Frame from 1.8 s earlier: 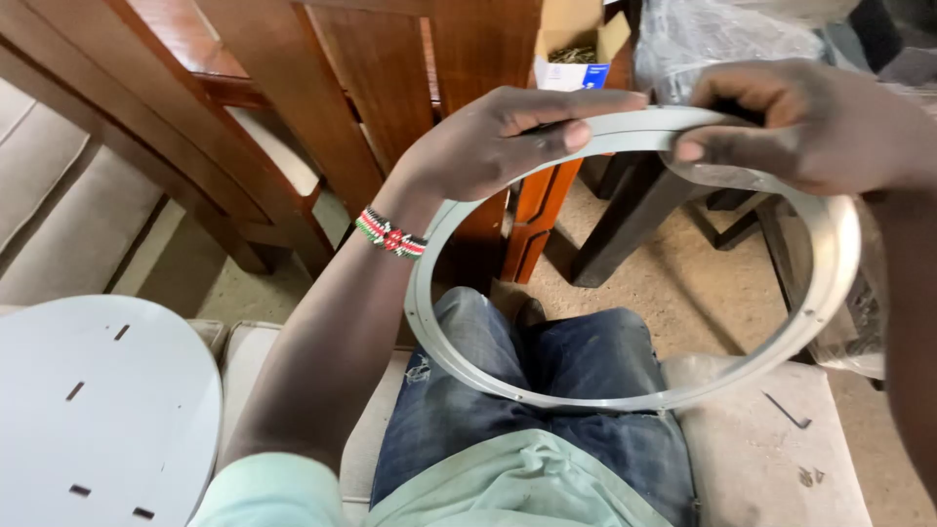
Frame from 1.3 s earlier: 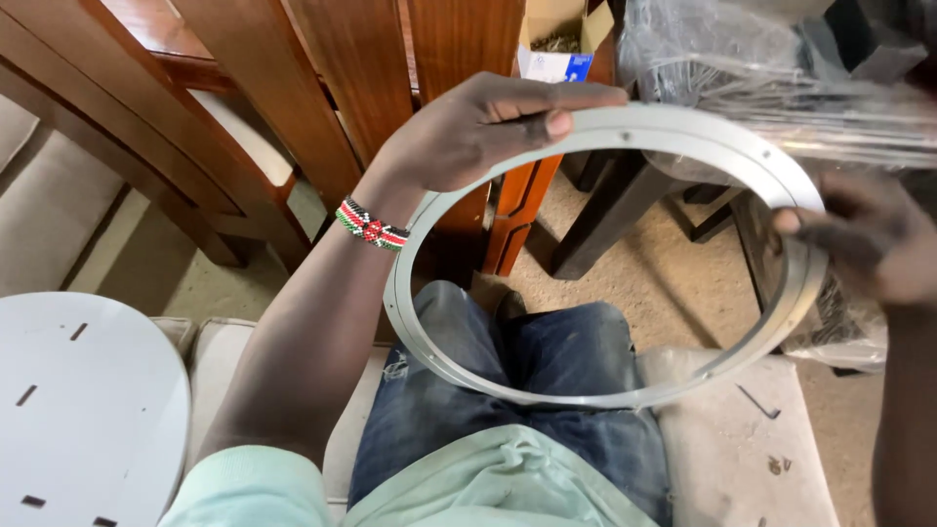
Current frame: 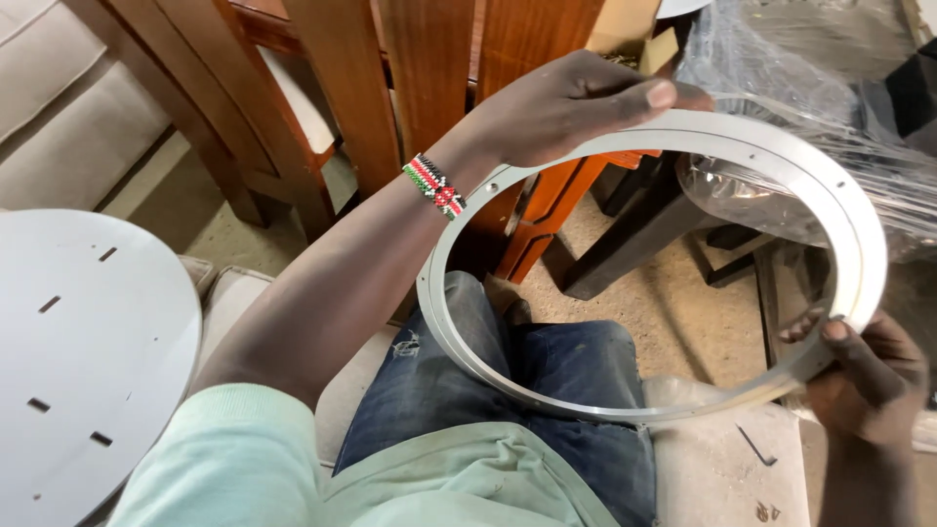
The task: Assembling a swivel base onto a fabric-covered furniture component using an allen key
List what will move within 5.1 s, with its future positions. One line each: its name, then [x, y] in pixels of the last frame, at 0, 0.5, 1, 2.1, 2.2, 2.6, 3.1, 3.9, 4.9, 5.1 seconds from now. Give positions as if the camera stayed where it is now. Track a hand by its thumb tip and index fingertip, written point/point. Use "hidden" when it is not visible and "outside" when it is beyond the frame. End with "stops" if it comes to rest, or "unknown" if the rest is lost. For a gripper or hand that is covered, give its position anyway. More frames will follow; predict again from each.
silver metal swivel ring: [651, 266] [690, 280] [689, 281] [776, 295] [784, 287] [675, 150] [680, 277] [674, 235] [672, 223] [678, 219]
left hand: [661, 97]/[706, 107] [786, 122]/[831, 142] [796, 83]/[825, 142] [541, 247]/[509, 274] [543, 232]/[507, 263] outside outside/[784, 153] [762, 93]/[663, 75] [751, 80]/[710, 96] [747, 73]/[677, 56]

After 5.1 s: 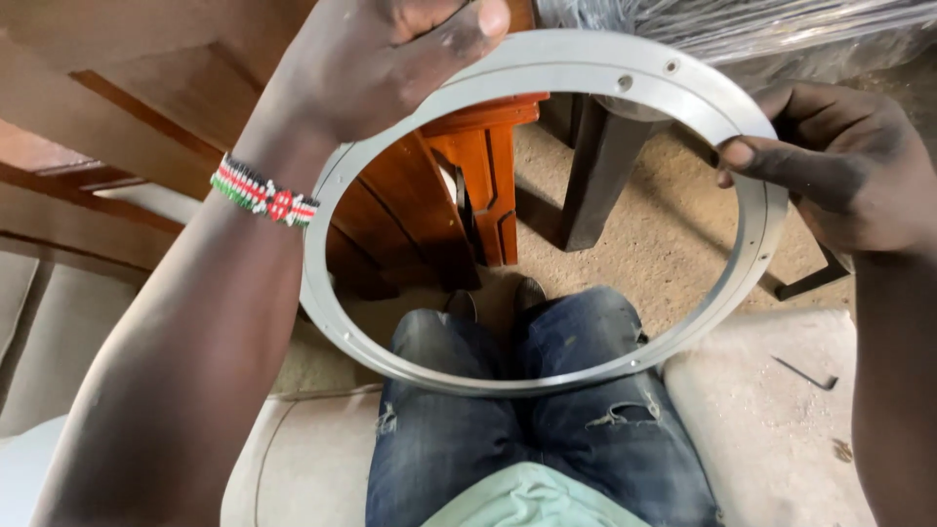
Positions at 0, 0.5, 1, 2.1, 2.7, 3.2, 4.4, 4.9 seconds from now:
silver metal swivel ring: [543, 212] [526, 211] [531, 216] [530, 226] [516, 225] [514, 217] [487, 227] [521, 221]
left hand: [498, 7]/[396, 36] [470, 14]/[365, 52] [481, 2]/[362, 38] [491, 16]/[380, 53] [467, 12]/[356, 52] [456, 23]/[348, 55] [455, 33]/[357, 72] [443, 35]/[357, 71]
right hand: [728, 156]/[732, 149] [729, 171]/[718, 163] [681, 117]/[674, 102] [712, 313]/[689, 308] [515, 93]/[514, 90] [655, 118]/[674, 118] [528, 104]/[549, 103] [750, 231]/[733, 228]

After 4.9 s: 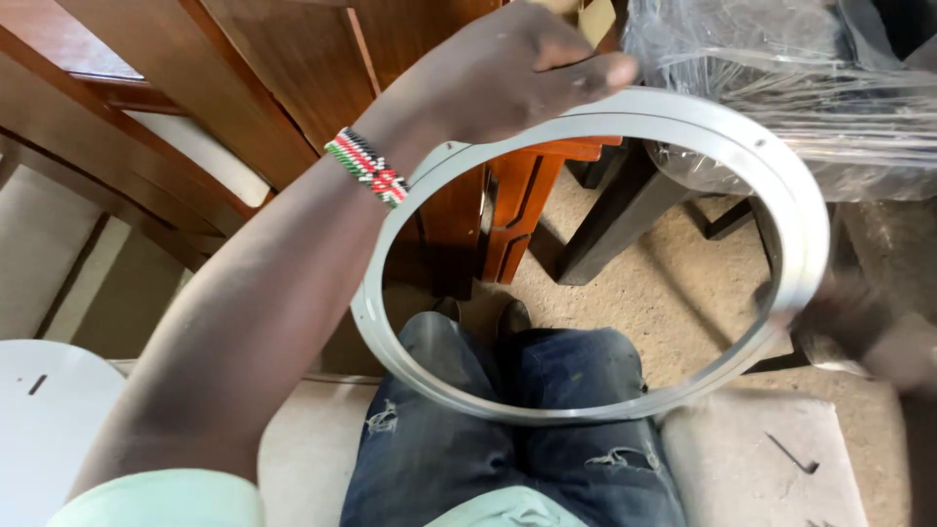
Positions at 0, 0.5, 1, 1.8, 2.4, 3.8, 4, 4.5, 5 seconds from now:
left hand: [635, 74]/[525, 80] [653, 70]/[539, 79] [675, 78]/[556, 89] [643, 74]/[528, 90] [668, 93]/[543, 91] [625, 83]/[520, 113] [607, 74]/[505, 75] [611, 72]/[497, 74] [623, 74]/[505, 73]
right hand: [779, 311]/[761, 305] [748, 200]/[743, 192] [644, 156]/[616, 145] [766, 293]/[743, 270] [650, 156]/[648, 165] [693, 161]/[708, 166] [767, 262]/[761, 276] [746, 340]/[719, 339] [788, 290]/[771, 281]

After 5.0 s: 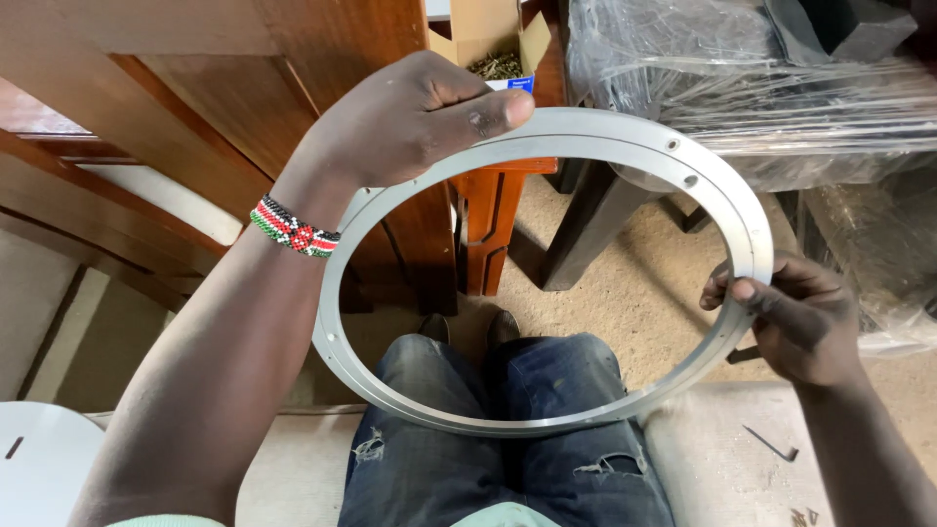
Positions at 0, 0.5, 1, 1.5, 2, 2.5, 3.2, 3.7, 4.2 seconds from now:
silver metal swivel ring: [542, 271] [542, 274] [537, 289] [551, 300] [686, 370] [529, 360] [461, 312] outside outside
left hand: [537, 109]/[427, 116] [523, 116]/[429, 150] [534, 126]/[420, 134] [528, 151]/[427, 179] [622, 235]/[464, 216] [384, 332]/[253, 340] [211, 318]/[163, 358] outside outside
right hand: [739, 289]/[724, 282] [698, 207]/[686, 192] [577, 181]/[579, 179] [770, 269]/[768, 270] [760, 253]/[735, 220] [741, 335]/[738, 300] [769, 487]/[766, 474] outside outside/[930, 492]

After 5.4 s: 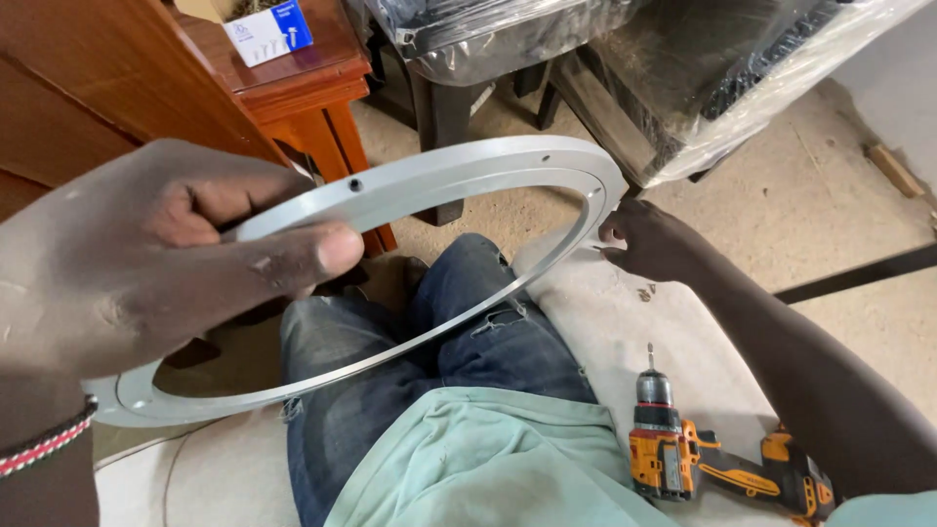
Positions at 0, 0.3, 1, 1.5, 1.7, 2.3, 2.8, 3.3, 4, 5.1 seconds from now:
silver metal swivel ring: [356, 281] [232, 253] [250, 423] [257, 421] [271, 419] [300, 415] [307, 415] [309, 417] [321, 421] [336, 415]
black allen key: [608, 246] [610, 228] [497, 332] [419, 388] [439, 389] [434, 393] [433, 396] [452, 394] [462, 405] [476, 415]
left hand: [369, 235]/[291, 296] [159, 171]/[127, 222] [348, 413]/[318, 412] [367, 474]/[359, 452] [383, 472]/[384, 436] [415, 471]/[425, 432] [428, 474]/[427, 438] [434, 475]/[417, 461] [460, 473]/[455, 459] [435, 416]/[414, 471]
right hand: [605, 254]/[604, 238] [614, 236]/[614, 236] [518, 344]/[493, 335] [434, 407]/[429, 330] [442, 389]/[434, 368] [449, 400]/[453, 384] [447, 398]/[449, 390] [466, 414]/[475, 407] [467, 447]/[483, 443] [481, 455]/[493, 447]

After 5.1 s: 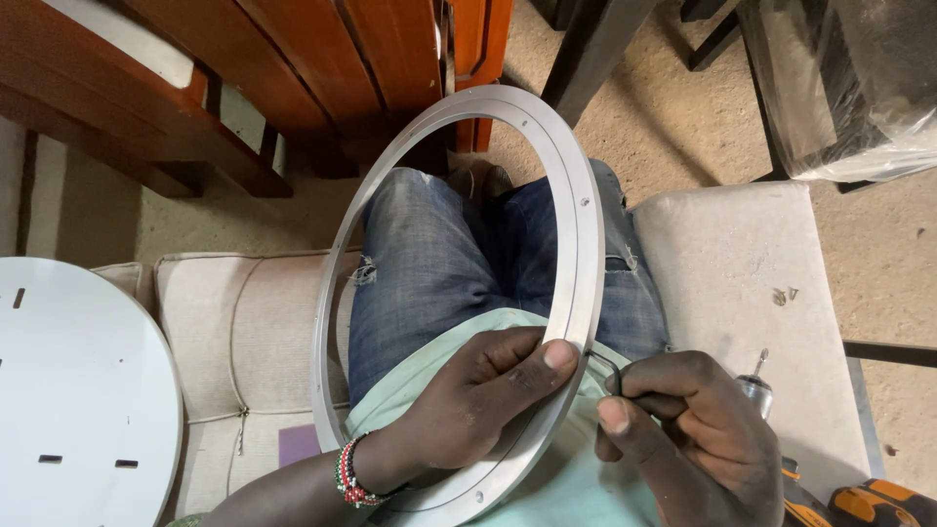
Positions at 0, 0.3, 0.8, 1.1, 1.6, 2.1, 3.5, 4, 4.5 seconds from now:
black allen key: [608, 365] [605, 364] [606, 363] [611, 369] [619, 361] [646, 335] [645, 364] [665, 342] [645, 362]
left hand: [568, 350]/[526, 396] [577, 352]/[585, 420] [570, 350]/[551, 404] [570, 340]/[579, 416] [584, 321]/[560, 407] [585, 324]/[542, 392] [602, 327]/[599, 363] [604, 323]/[590, 363] [599, 321]/[596, 354]
right hand: [608, 410]/[617, 405] [602, 419]/[611, 404] [607, 417]/[615, 398] [598, 417]/[591, 416] [633, 399]/[621, 359] [672, 378]/[667, 310] [624, 396]/[649, 435] [656, 371]/[692, 361] [649, 340]/[629, 350]

